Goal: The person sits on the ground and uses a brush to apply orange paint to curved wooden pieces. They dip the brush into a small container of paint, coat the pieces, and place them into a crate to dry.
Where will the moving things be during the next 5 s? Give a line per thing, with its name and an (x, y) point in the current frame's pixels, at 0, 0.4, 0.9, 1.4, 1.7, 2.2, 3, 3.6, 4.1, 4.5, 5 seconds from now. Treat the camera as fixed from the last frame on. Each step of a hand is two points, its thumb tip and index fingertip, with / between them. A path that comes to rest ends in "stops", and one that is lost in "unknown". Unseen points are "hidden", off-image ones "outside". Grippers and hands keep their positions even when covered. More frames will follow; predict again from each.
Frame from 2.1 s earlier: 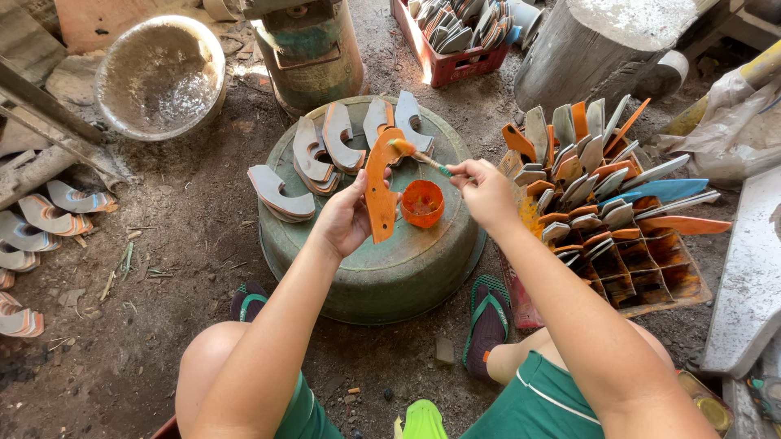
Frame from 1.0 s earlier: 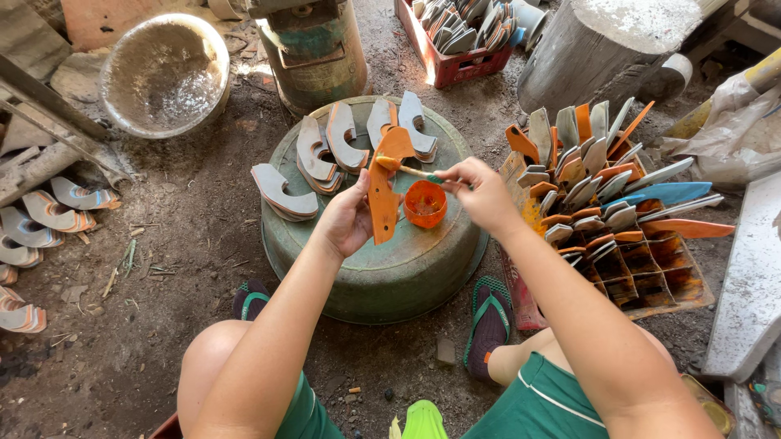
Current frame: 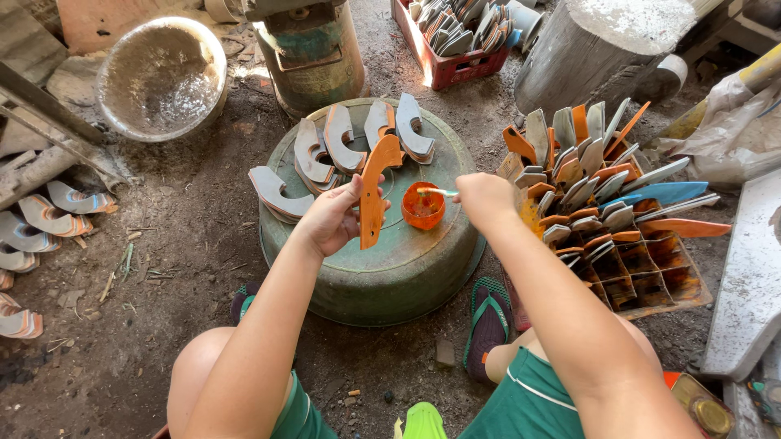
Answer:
toothbrush with green and white handle: (442, 191) (430, 207) (435, 203) (443, 188) (463, 183) (468, 178) (452, 192) (457, 185) (470, 182) (423, 189) (453, 196)
orange curved piece with holes: (371, 193) (367, 193) (361, 181) (371, 183) (365, 175) (376, 167) (392, 177) (391, 179) (390, 170) (394, 158) (435, 186)
left hand: (354, 175)/(382, 182) (353, 180)/(374, 183) (334, 170)/(352, 147) (348, 173)/(360, 154) (342, 171)/(354, 155) (356, 163)/(365, 151) (371, 168)/(385, 156) (372, 170)/(390, 163) (375, 167)/(383, 154) (383, 173)/(375, 146) (429, 185)/(423, 159)
right hand: (459, 195)/(464, 196) (443, 201)/(443, 198) (451, 201)/(449, 193) (468, 187)/(467, 189) (496, 184)/(496, 188) (501, 196)/(494, 183) (482, 196)/(474, 185) (482, 192)/(479, 183) (493, 191)/(490, 184) (438, 191)/(437, 192) (584, 151)/(591, 127)

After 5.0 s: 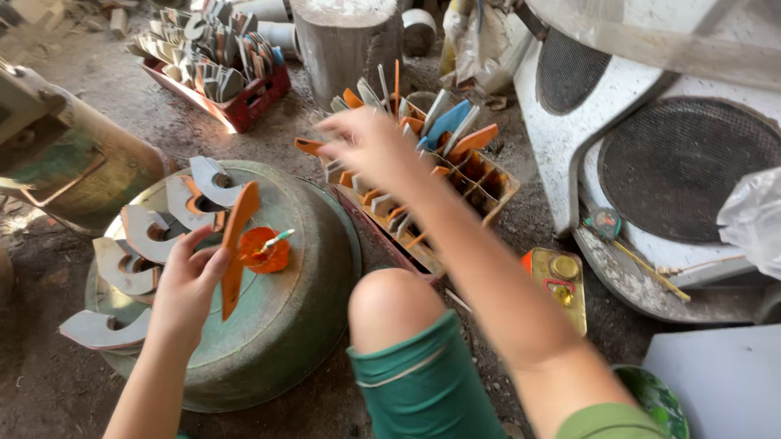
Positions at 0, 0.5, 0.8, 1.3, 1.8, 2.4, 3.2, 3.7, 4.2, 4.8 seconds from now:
orange curved piece with holes: (236, 248) (444, 203) (449, 197) (446, 199) (437, 200) (434, 209) (441, 215) (442, 214) (432, 219) hidden
left hand: (223, 253)/(211, 229) (456, 189)/(425, 187) (453, 204)/(418, 192) (456, 199)/(413, 178) (424, 210)/(419, 201) (424, 212)/(416, 209) (428, 222)/(426, 219) (437, 214)/(431, 209) (196, 174)/(190, 152) (33, 349)/(23, 346)
right hand: (328, 156)/(324, 132) (472, 196)/(475, 186) (460, 197)/(456, 188) (457, 194)/(453, 191) (454, 192)/(452, 189) (448, 206)/(445, 201) (458, 212)/(453, 199) (457, 215)/(454, 204) (441, 165)/(440, 150) (141, 346)/(135, 327)

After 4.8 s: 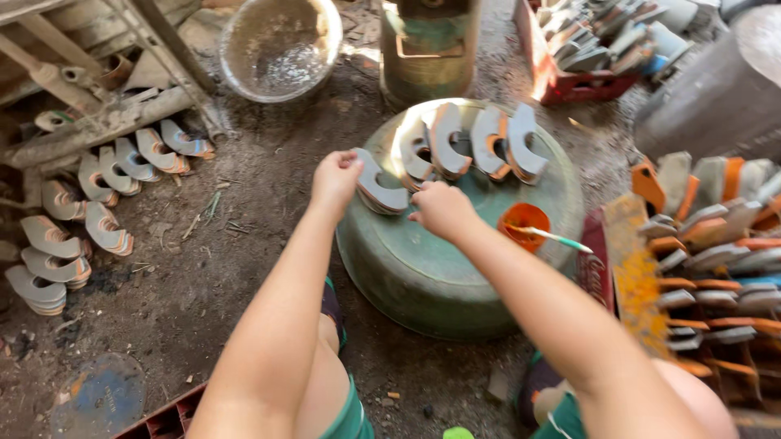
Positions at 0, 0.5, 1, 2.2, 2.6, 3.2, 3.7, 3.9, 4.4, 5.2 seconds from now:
grey curved pieces: (372, 185) (380, 174) (387, 173) (445, 242) (453, 247) (452, 194) (480, 194) (487, 194) (528, 179) (545, 183)
pale salmon curved piece: hidden hidden hidden hidden (439, 253) (471, 274) stops
left hand: (362, 163)/(354, 155) (358, 172)/(348, 160) (370, 171)/(360, 163) (440, 250)/(443, 245) (427, 260)/(415, 256) (424, 205)/(424, 195) (476, 204)/(467, 187) (488, 203)/(481, 178) (517, 219)/(524, 184) (540, 225)/(534, 185)
right hand: (411, 221)/(417, 204) (387, 198)/(399, 188) (394, 191)/(402, 188) (448, 259)/(455, 256) (453, 260)/(468, 256) (491, 231)/(485, 216) (497, 224)/(487, 210) (530, 192)/(517, 192) (545, 177)/(533, 171) (568, 173)/(552, 161)

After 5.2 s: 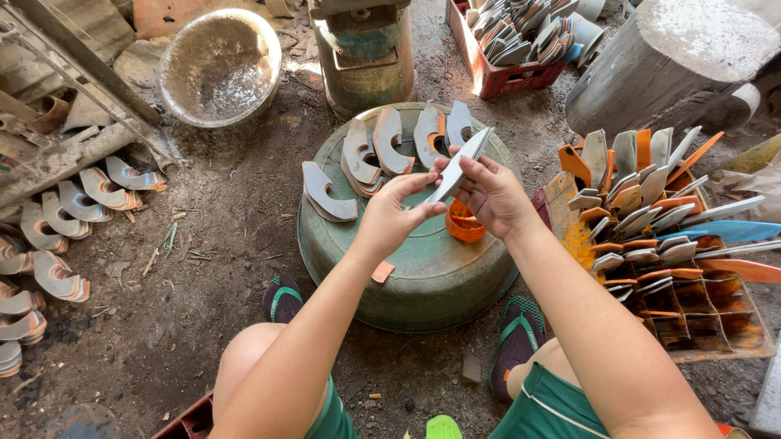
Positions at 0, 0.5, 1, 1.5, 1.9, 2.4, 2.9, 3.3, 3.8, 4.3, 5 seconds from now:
toothbrush with green and white handle: (484, 221) (484, 221) (484, 221) (481, 220) (479, 220) (492, 208) (532, 195) (533, 202) (509, 196) (487, 210) (476, 200)
grey curved pieces: (455, 171) (456, 175) (452, 177) (456, 189) (430, 191) (431, 194) (434, 192) (449, 190) (459, 186) (451, 183) (455, 189)
left hand: (446, 214)/(438, 175) (444, 228)/(440, 192) (437, 228)/(430, 196) (429, 232)/(429, 205) (413, 227)/(406, 212) (415, 230)/(409, 215) (421, 227)/(412, 212) (436, 224)/(429, 209) (438, 222)/(441, 200) (433, 220)/(434, 198) (431, 224)/(436, 202)
right hand: (466, 160)/(455, 149) (472, 165)/(455, 147) (472, 162)/(450, 149) (477, 152)/(454, 166) (496, 230)/(498, 218) (525, 203)/(517, 202) (571, 212)/(569, 215) (567, 223)/(557, 220) (532, 219)/(534, 212) (521, 225)/(521, 217) (511, 216)/(511, 209)

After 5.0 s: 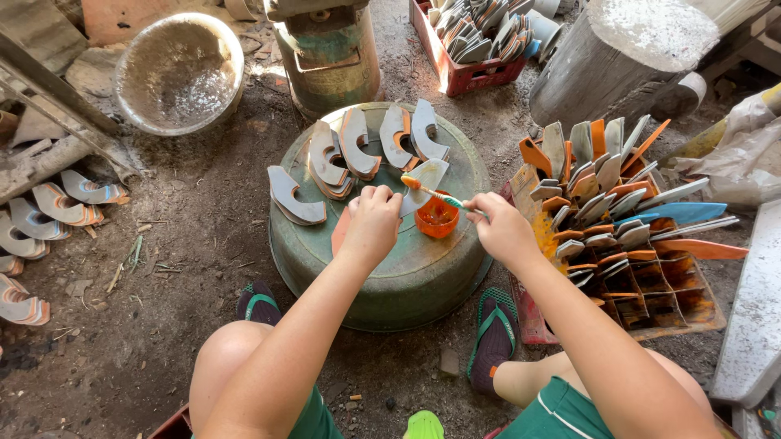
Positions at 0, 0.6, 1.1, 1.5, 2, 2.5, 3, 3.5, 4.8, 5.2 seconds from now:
toothbrush with green and white handle: (441, 196) (473, 180) (479, 174) (444, 202) (456, 199) (451, 185) (465, 177) (437, 198) (446, 203) (482, 186)
grey curved pieces: (420, 187) (418, 184) (417, 189) (410, 187) (422, 193) (420, 197) (410, 183) (407, 178) (370, 177) (383, 190)
left hand: (399, 222)/(402, 200) (399, 222)/(399, 196) (397, 224)/(394, 186) (393, 223)/(386, 190) (401, 225)/(396, 195) (397, 227)/(396, 198) (397, 219)/(383, 189) (395, 217)/(383, 187) (361, 177)/(371, 185) (363, 191)/(379, 194)
right hand: (475, 210)/(475, 203) (494, 201)/(496, 193) (508, 191)/(505, 180) (480, 211)/(472, 202) (496, 206)/(476, 195) (491, 196)/(473, 184) (497, 196)/(477, 181) (475, 210)/(458, 197) (469, 206)/(470, 206) (510, 196)/(503, 198)

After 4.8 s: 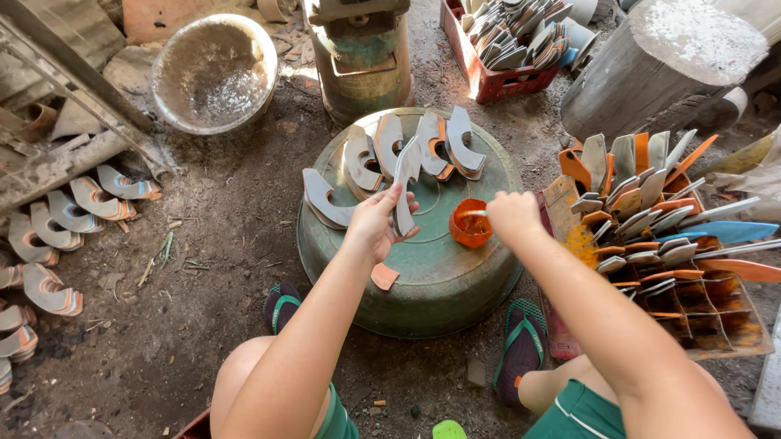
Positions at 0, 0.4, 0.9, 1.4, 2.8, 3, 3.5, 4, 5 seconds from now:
toothbrush with green and white handle: (476, 213) (515, 199) (539, 178) (522, 182) (468, 196) (491, 176) (504, 168) (521, 155) (527, 157)
grey curved pieces: (404, 185) (417, 200) (416, 193) (422, 193) (432, 194) (435, 196) (433, 192) (435, 189) (445, 192)
left hand: (396, 186)/(405, 193) (397, 200)/(412, 203) (396, 195)/(413, 195) (403, 194)/(422, 195) (414, 192)/(433, 193) (416, 193)/(434, 194) (410, 194)/(427, 194) (411, 190)/(429, 196) (420, 193)/(441, 196)
right hand: (500, 218)/(501, 217) (545, 210)/(536, 212) (566, 204)/(559, 188) (549, 208)/(540, 201) (499, 212)/(497, 200) (511, 198)/(511, 188) (524, 191)/(525, 179) (539, 181)/(539, 170) (542, 176)/(539, 164)

